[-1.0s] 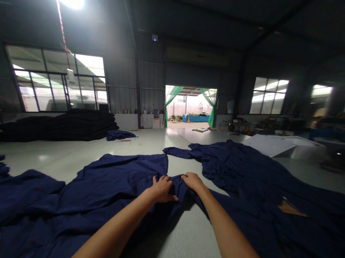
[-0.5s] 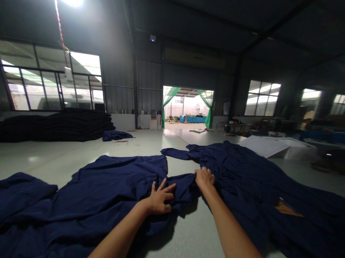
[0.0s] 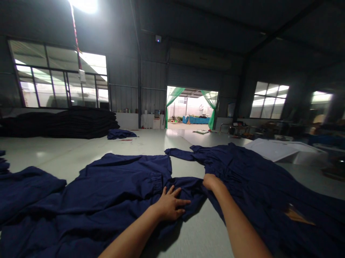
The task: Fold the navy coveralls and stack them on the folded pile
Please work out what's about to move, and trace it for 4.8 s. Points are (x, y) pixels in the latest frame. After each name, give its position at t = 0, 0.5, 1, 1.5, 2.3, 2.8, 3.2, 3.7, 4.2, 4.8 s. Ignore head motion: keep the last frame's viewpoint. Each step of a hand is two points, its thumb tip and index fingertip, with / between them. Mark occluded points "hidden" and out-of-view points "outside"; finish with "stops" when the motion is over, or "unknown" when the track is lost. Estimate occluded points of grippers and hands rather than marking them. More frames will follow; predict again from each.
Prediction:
navy coveralls with hang tag: (121, 197) (124, 198) (126, 202) (131, 203) (125, 199) (123, 200) (123, 201) (124, 203) (129, 205) (129, 209)
left hand: (184, 213)/(190, 203) (188, 192)/(176, 169) (128, 157)/(129, 163) (141, 170)/(146, 163) (85, 181)/(93, 175) (85, 177)/(85, 171) (104, 192)/(104, 180) (108, 189)/(106, 180) (110, 208)/(111, 188) (104, 205)/(108, 196)
right hand: (203, 186)/(201, 182) (183, 171)/(183, 160) (179, 179)/(177, 173) (182, 183)/(174, 169) (166, 175)/(165, 174) unknown

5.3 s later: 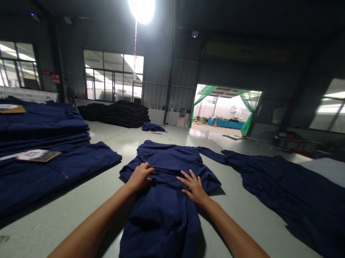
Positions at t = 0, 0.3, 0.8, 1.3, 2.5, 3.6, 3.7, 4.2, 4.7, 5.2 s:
navy coveralls with hang tag: (167, 190) (167, 187) (169, 187) (172, 172) (173, 172) (172, 173) (172, 172) (172, 172) (172, 171) (170, 168)
left hand: (149, 181)/(155, 175) (136, 196)/(156, 191) (147, 201)/(157, 201) (160, 172)/(159, 171) (156, 163)/(157, 161) (151, 180)/(157, 167) (147, 177)/(155, 166) (157, 181)/(161, 179) (164, 184)/(167, 183) (164, 180)/(167, 181)
right hand: (184, 191)/(177, 180) (194, 213)/(177, 197) (195, 204)/(186, 201) (196, 189)/(193, 175) unknown

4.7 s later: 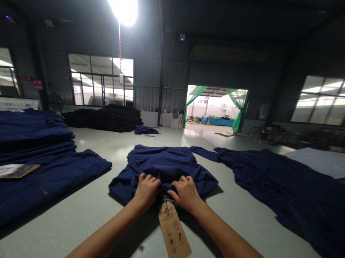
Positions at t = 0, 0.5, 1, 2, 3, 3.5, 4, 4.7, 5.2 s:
left hand: (157, 189)/(160, 187) (156, 184)/(160, 185) (144, 203)/(154, 187) (157, 190)/(157, 178) (155, 198)/(156, 182) (130, 206)/(150, 186) (129, 196)/(145, 185) (154, 205)/(164, 210) (155, 209)/(167, 202)
right hand: (170, 192)/(171, 188) (167, 189)/(168, 185) (176, 198)/(172, 194) (199, 190)/(190, 183) (177, 194)/(176, 182) (201, 209)/(182, 189) (198, 197)/(184, 185) (177, 208)/(176, 201) (180, 207)/(179, 205)

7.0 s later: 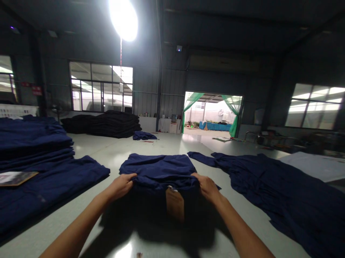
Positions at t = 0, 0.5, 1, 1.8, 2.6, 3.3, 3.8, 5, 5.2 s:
navy coveralls with hang tag: (162, 174) (156, 195) (152, 203) (152, 203) (155, 201) stops
left hand: (132, 183)/(139, 181) (116, 171)/(119, 176) unknown
right hand: (195, 182)/(188, 179) (201, 168)/(199, 173) (178, 177)/(175, 179) (180, 175)/(174, 175) (160, 176)/(158, 172) (159, 182)/(156, 174) (157, 187)/(151, 183) (157, 186)/(148, 181) (157, 186)/(151, 180)

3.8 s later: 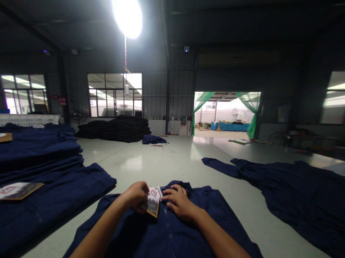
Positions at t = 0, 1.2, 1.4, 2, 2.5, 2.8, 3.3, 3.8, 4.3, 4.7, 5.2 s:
navy coveralls with hang tag: (164, 225) (164, 226) (165, 226) (165, 234) (149, 244) (137, 251) outside outside outside outside outside
left hand: (144, 199)/(150, 194) (155, 204)/(157, 202) (157, 204)/(163, 194) (156, 194)/(158, 187) unknown
right hand: (168, 205)/(160, 200) (168, 206)/(156, 199) (168, 205)/(161, 196) (173, 197)/(174, 189) unknown

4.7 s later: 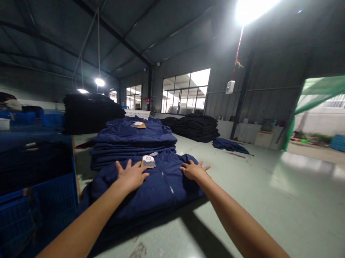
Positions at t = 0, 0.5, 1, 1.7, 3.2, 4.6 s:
navy coveralls with hang tag: (150, 186) (151, 185) (173, 188) stops
left hand: (144, 173)/(146, 167) (151, 182)/(147, 173) (199, 194)/(197, 186) unknown
right hand: (180, 166)/(183, 164) (173, 173)/(177, 167) (209, 193)/(205, 182) unknown

